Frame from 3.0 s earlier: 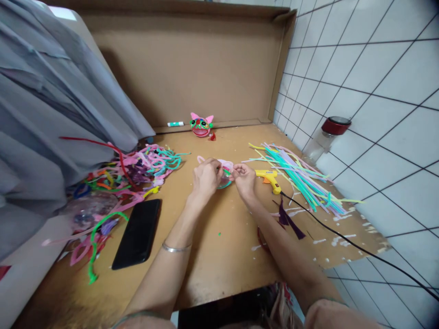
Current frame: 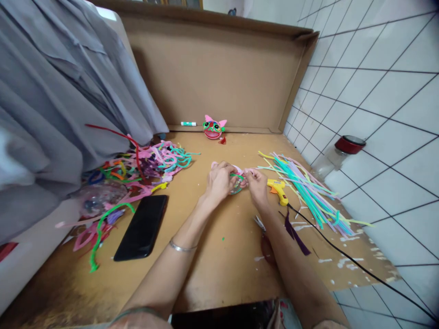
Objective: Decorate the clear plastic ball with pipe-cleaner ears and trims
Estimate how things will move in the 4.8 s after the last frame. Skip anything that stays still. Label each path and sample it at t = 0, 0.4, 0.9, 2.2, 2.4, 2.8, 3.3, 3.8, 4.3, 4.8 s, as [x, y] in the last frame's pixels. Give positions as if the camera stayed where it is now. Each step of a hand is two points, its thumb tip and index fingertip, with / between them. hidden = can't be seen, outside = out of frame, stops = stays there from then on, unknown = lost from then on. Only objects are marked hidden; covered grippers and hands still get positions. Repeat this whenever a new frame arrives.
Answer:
right hand: [245, 170]/[244, 177] [244, 169]/[242, 176] [242, 171]/[241, 177] [239, 177]/[240, 172] [234, 180]/[239, 170] [223, 188]/[231, 169] [229, 194]/[232, 179] [243, 180]/[240, 181] [242, 179]/[242, 181] [242, 180]/[243, 185]

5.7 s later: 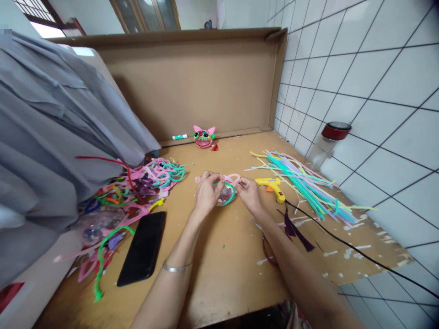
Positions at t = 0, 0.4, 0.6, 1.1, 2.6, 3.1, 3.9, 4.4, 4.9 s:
right hand: [234, 184]/[234, 189] [231, 185]/[231, 187] [231, 184]/[231, 187] [231, 183]/[233, 186] [233, 183]/[236, 192] [231, 183]/[233, 190] [240, 176]/[235, 169] [234, 181]/[230, 184] [233, 182]/[229, 186]

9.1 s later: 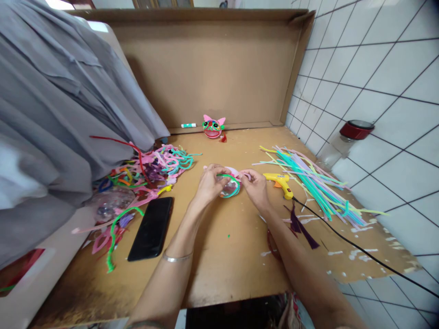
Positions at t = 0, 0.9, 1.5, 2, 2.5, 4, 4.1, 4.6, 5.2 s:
left hand: [227, 179]/[231, 175] [230, 179]/[232, 179] [229, 178]/[232, 176] [231, 178]/[233, 177] [230, 176]/[230, 175] [232, 175]/[235, 176] [233, 176]/[235, 176] [233, 176]/[234, 176] [237, 170]/[239, 171]
right hand: [241, 176]/[237, 177] [239, 176]/[235, 178] [238, 175]/[233, 177] [238, 174]/[234, 176] [242, 171]/[243, 159] [239, 173]/[239, 175] stops

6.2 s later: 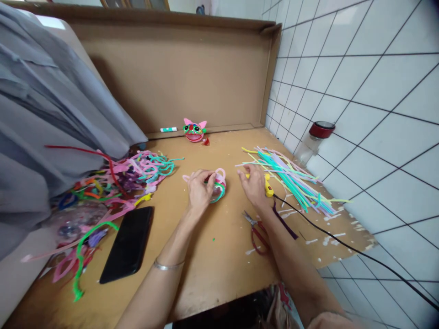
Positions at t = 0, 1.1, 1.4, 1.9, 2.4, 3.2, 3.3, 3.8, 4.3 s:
right hand: [237, 171]/[240, 169] [224, 185]/[224, 187] [224, 185]/[224, 187] [223, 186]/[224, 187] [225, 184]/[219, 184] [224, 185]/[219, 183] stops

